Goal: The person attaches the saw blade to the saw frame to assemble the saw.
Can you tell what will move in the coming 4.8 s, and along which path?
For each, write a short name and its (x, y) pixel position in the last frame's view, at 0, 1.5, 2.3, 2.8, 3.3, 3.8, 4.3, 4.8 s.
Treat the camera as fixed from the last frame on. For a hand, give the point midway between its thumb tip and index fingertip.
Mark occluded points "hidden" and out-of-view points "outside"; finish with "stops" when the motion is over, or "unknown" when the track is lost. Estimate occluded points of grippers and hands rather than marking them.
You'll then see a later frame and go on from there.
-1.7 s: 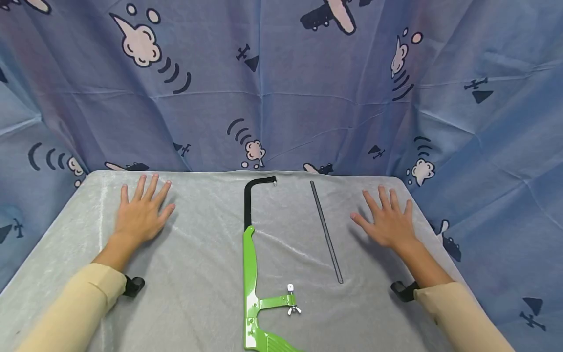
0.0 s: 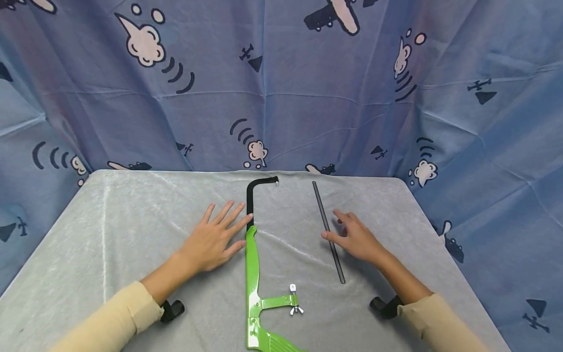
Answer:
left hand: (258, 229) (291, 281) (289, 297) (292, 299) (288, 306) stops

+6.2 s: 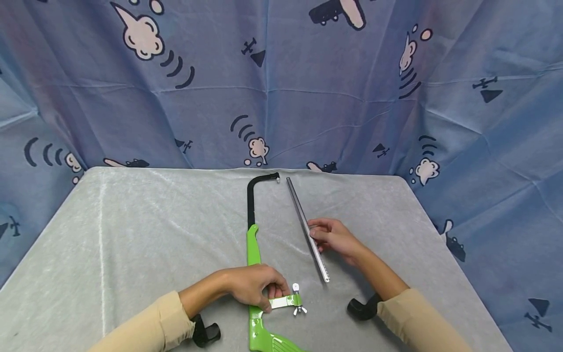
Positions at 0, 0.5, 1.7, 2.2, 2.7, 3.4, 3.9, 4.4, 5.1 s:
thin metal saw blade: (307, 229) (300, 230) (295, 230) (294, 231) (291, 232) stops
right hand: (318, 228) (311, 228) (306, 230) (304, 231) (302, 233) stops

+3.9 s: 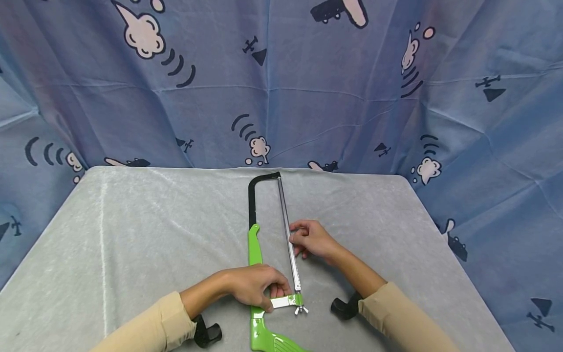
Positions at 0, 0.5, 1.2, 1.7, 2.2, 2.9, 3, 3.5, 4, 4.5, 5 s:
right hand: (299, 234) (298, 234) (302, 236) (312, 255) (313, 286) (318, 308) (318, 307) (316, 313) (314, 313) (317, 312) (321, 313)

